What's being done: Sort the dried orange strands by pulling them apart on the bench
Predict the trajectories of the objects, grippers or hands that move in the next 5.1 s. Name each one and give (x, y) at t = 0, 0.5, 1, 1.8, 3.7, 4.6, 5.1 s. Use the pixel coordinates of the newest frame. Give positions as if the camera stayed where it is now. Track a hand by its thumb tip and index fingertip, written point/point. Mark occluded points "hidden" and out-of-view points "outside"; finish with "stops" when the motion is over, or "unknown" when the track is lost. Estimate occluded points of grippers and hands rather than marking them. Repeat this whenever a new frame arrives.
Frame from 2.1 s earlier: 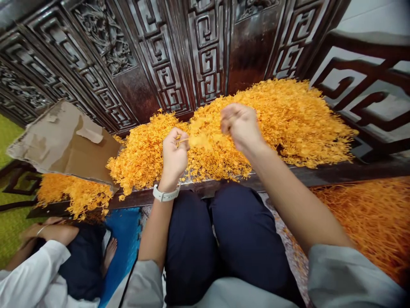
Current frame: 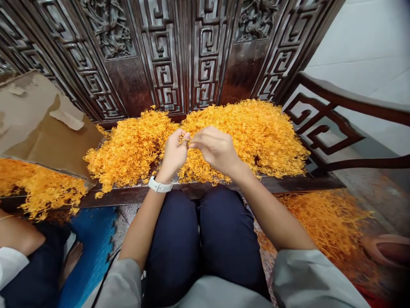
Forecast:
small dried orange sprig: (184, 139) (185, 144) (181, 146) (166, 138) hidden hidden hidden
left hand: (190, 137)/(187, 143) (189, 140)/(187, 145) (186, 138)/(184, 143) (169, 136)/(168, 139) unknown
right hand: (196, 141)/(193, 143) (215, 134)/(215, 122) unknown

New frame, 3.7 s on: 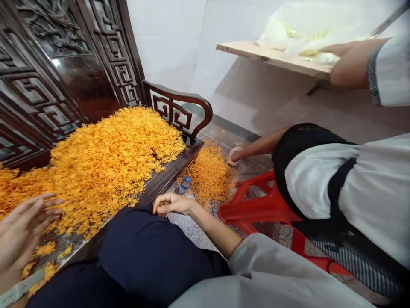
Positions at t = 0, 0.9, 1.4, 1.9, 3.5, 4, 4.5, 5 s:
right hand: (160, 217)/(155, 211) (6, 214)/(18, 203) outside outside unknown

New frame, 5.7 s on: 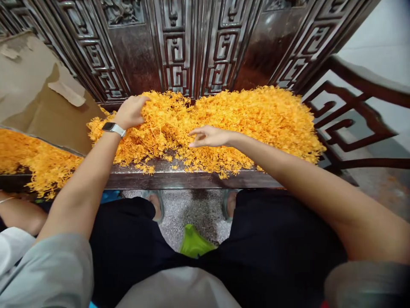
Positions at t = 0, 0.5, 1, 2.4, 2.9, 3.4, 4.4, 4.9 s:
large tangled bunch of orange strands: (161, 120) (170, 127) hidden (136, 111) (136, 111) (136, 111) hidden hidden
long branching dried orange sprig: hidden hidden (193, 110) hidden hidden hidden (234, 118) (211, 104)
left hand: (142, 118)/(150, 101) (165, 116)/(180, 112) unknown
right hand: (189, 143)/(188, 136) (187, 125)/(194, 123) (203, 115)/(206, 115) unknown

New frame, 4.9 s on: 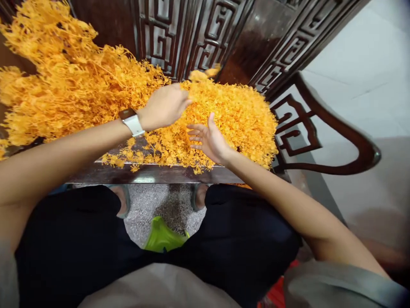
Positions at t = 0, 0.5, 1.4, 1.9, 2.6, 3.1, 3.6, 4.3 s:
long branching dried orange sprig: (195, 87) (180, 93) (178, 72) (193, 90) (172, 94) (141, 54) (167, 79) (203, 114)
left hand: (192, 105)/(184, 113) (193, 74)/(188, 90) (170, 86)/(167, 90) (200, 96)/(192, 103) (171, 97)/(169, 99) (140, 70)/(137, 71) (185, 77)/(169, 55) (199, 119)/(186, 122)
right hand: (203, 114)/(186, 128) (188, 119)/(187, 117) (172, 224)/(180, 224) (218, 106)/(213, 107) (261, 89)/(239, 101) (318, 91)/(282, 105) (295, 75)/(265, 102) (303, 88)/(282, 103)

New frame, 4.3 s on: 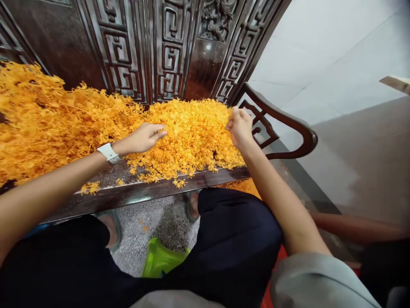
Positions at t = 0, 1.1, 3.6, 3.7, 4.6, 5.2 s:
long branching dried orange sprig: (168, 130) (146, 90) (133, 113) (135, 113) (141, 113) (180, 102)
left hand: (165, 135)/(154, 139) (142, 100)/(139, 109) (134, 73)/(131, 89) unknown
right hand: (239, 98)/(231, 110) (187, 124)/(197, 111) (162, 136)/(166, 149) (177, 119)/(173, 137) (202, 108)/(194, 129) (187, 122)/(196, 134)

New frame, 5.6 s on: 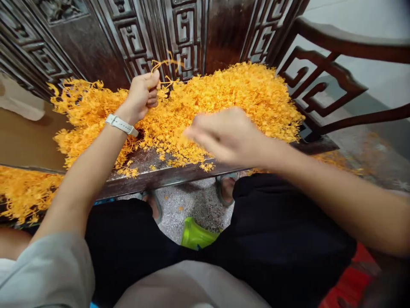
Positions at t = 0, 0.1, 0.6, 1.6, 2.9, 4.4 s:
long branching dried orange sprig: (161, 75) (161, 66) (169, 70) (171, 61) (183, 59) (186, 40)
left hand: (162, 66)/(158, 89) (163, 66)/(161, 88) (179, 83)/(173, 93) (165, 56)/(161, 74) (186, 83)/(178, 88) (193, 71)/(185, 82)
right hand: (191, 129)/(204, 142) (203, 102)/(207, 105) (190, 93)/(205, 108) (220, 66)/(205, 87) (204, 79)/(202, 91) (182, 118)/(194, 124)

